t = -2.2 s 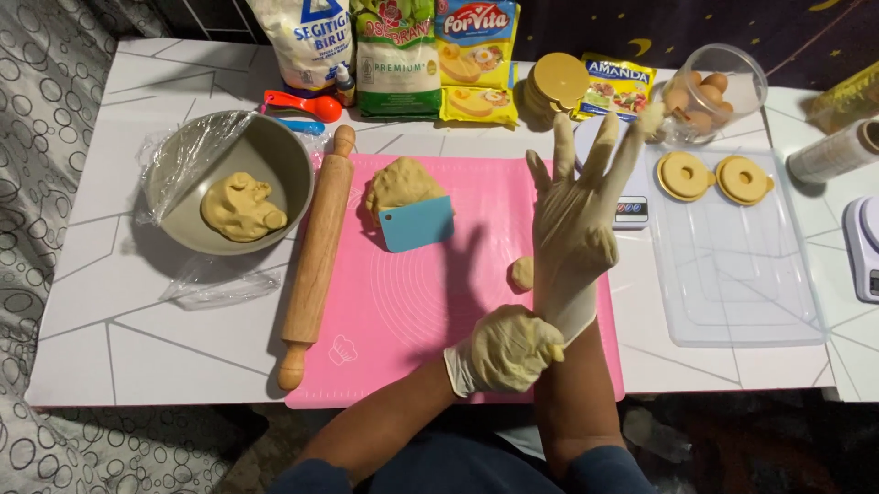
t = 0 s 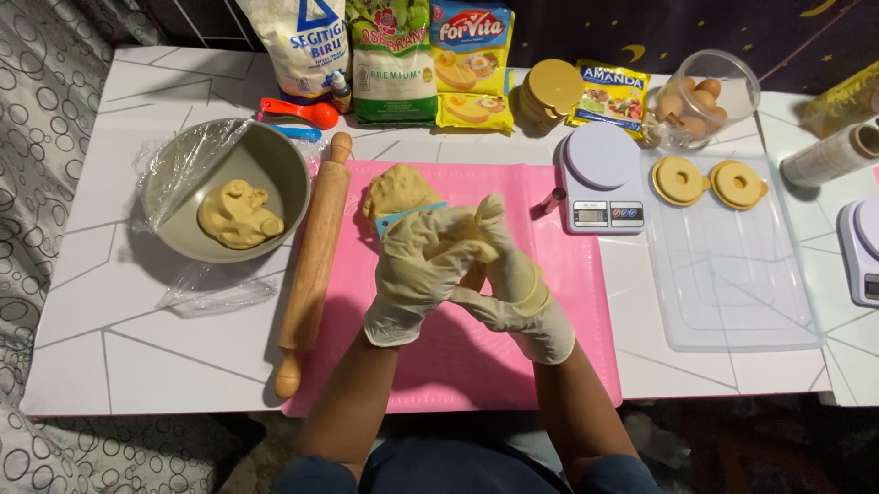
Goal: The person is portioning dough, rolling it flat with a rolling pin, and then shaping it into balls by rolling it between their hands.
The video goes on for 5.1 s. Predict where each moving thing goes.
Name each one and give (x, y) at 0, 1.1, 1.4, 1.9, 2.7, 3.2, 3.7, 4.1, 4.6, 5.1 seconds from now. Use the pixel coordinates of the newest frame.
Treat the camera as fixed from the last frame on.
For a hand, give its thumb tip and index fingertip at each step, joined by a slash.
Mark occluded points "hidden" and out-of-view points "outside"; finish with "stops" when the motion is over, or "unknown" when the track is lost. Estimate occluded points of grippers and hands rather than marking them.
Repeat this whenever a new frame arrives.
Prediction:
left hand: (477, 236)/(482, 215) (473, 242)/(464, 229) (472, 249)/(457, 240) (476, 230)/(453, 228) (461, 261)/(447, 283) (542, 326)/(517, 342) (546, 346)/(552, 355) (572, 336)/(566, 347) (566, 359)/(579, 354) (508, 304)/(505, 301)
right hand: (448, 301)/(476, 207) (456, 302)/(475, 209) (470, 281)/(508, 184) (460, 302)/(469, 215) (473, 299)/(453, 225) (521, 201)/(551, 152) (622, 242)/(685, 154) (608, 191)/(619, 159) (543, 258)/(545, 221) (517, 284)/(511, 262)

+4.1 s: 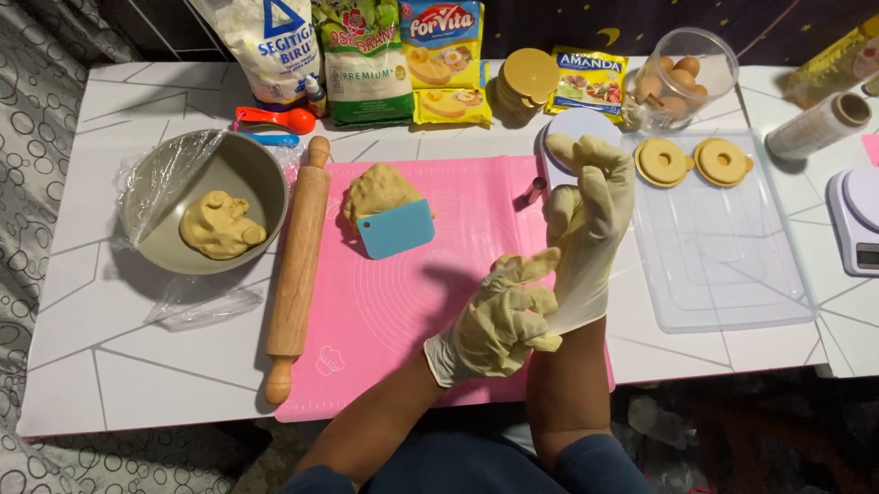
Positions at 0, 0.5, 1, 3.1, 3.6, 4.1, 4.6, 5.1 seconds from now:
left hand: (560, 324)/(555, 335) (557, 347)/(570, 341) (497, 296)/(495, 293) (435, 277)/(424, 261) (439, 280)/(430, 268) (401, 268)/(416, 245) (420, 281)/(422, 260) (440, 285)/(433, 269)
right hand: (582, 176)/(591, 143) (525, 248)/(525, 211) (506, 276)/(499, 253) (520, 282)/(498, 257) (498, 282)/(483, 260) (525, 274)/(505, 257) (519, 307)/(503, 277) (504, 286)/(485, 251)

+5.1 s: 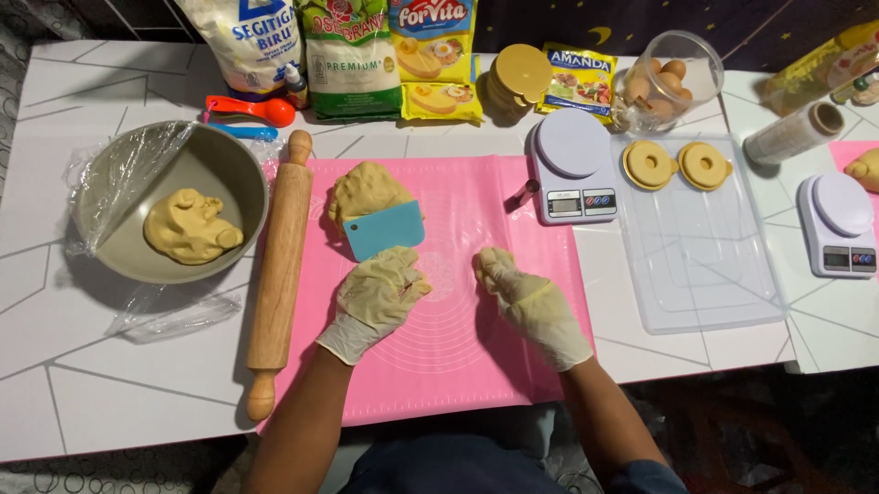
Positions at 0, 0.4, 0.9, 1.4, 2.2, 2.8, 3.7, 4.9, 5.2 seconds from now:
right hand: (497, 293)/(477, 257) (504, 289)/(482, 251) (506, 312)/(493, 279) (510, 295)/(501, 276) (501, 315)/(491, 286) (510, 297)/(503, 270) (495, 278)/(489, 276) (487, 300)/(490, 292) (483, 287)/(477, 278)

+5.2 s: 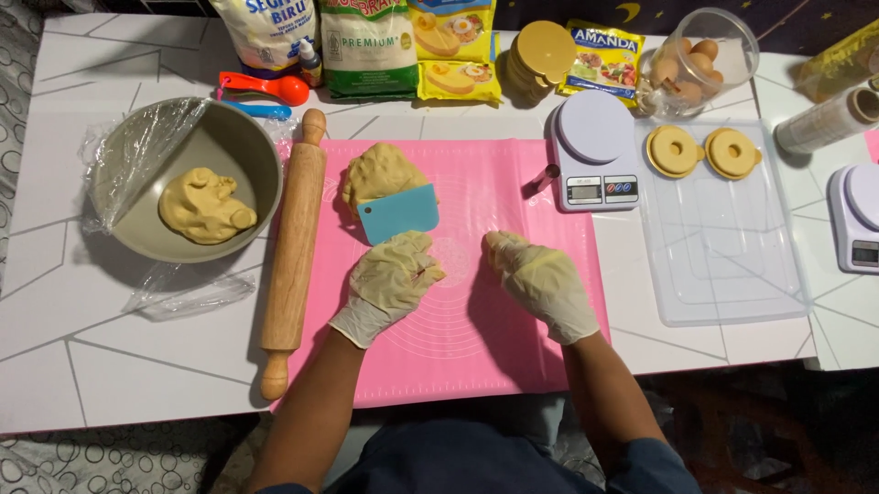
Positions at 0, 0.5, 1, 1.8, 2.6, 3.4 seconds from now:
right hand: (497, 276)/(491, 266) (515, 271)/(496, 258) (527, 291)/(514, 277) (530, 315)/(507, 287) (527, 293)/(521, 292) (521, 268)/(519, 257)

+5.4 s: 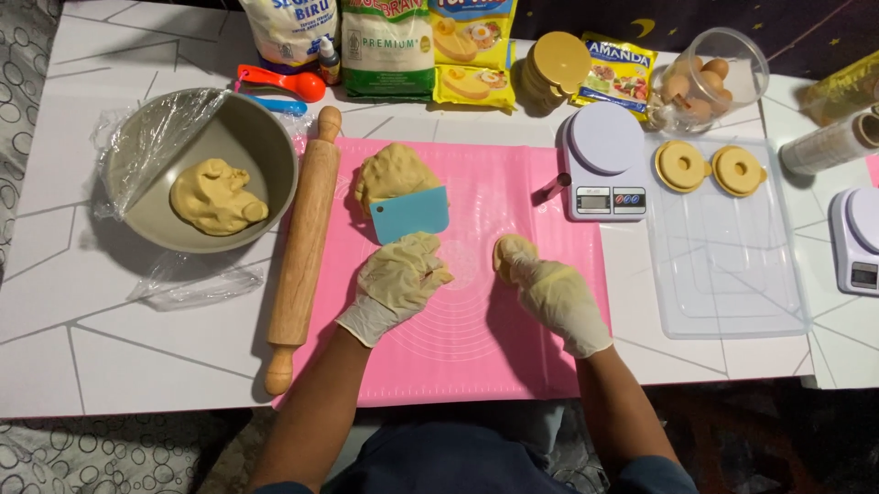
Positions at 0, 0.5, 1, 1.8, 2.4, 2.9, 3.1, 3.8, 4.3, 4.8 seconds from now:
small piece of dough: (512, 257) (505, 256) (515, 255) (509, 259) (510, 254) (513, 255) (511, 259) (506, 260) (508, 269) (513, 281)
left hand: (426, 269)/(428, 239) (402, 252)/(411, 229) (408, 254)/(428, 232) (404, 257)/(424, 236) (405, 255)/(424, 234) (413, 257)/(424, 233) (422, 260)/(430, 233) (440, 278)/(435, 264) stops
right hand: (526, 267)/(518, 279) (521, 269)/(505, 261) (529, 302)/(510, 277) (536, 286)/(523, 258) (536, 293)/(510, 262) (529, 304)/(520, 290) (535, 307)/(516, 278) (516, 263)/(510, 220) (515, 280)/(513, 265) (499, 303)/(502, 273)

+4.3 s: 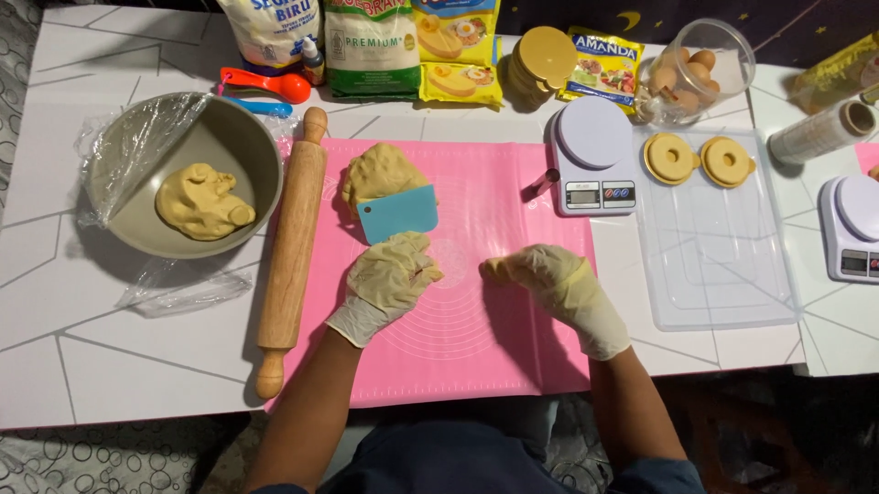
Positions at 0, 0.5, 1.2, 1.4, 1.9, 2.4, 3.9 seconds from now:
small piece of dough: (501, 269) (507, 280) (525, 252) (524, 252) (523, 252) (512, 219) (489, 240)
left hand: (434, 281)/(429, 264) (434, 280)/(429, 264) (433, 280)/(429, 263) (434, 278)/(429, 262) (471, 299)/(448, 299) (522, 320)/(497, 311) (517, 326)/(496, 320)
right hand: (509, 280)/(506, 265) (494, 302)/(497, 273) (566, 211)/(518, 244) (530, 220)/(508, 251) (564, 206)/(533, 250) (509, 211)/(505, 183) (496, 241)/(486, 199)

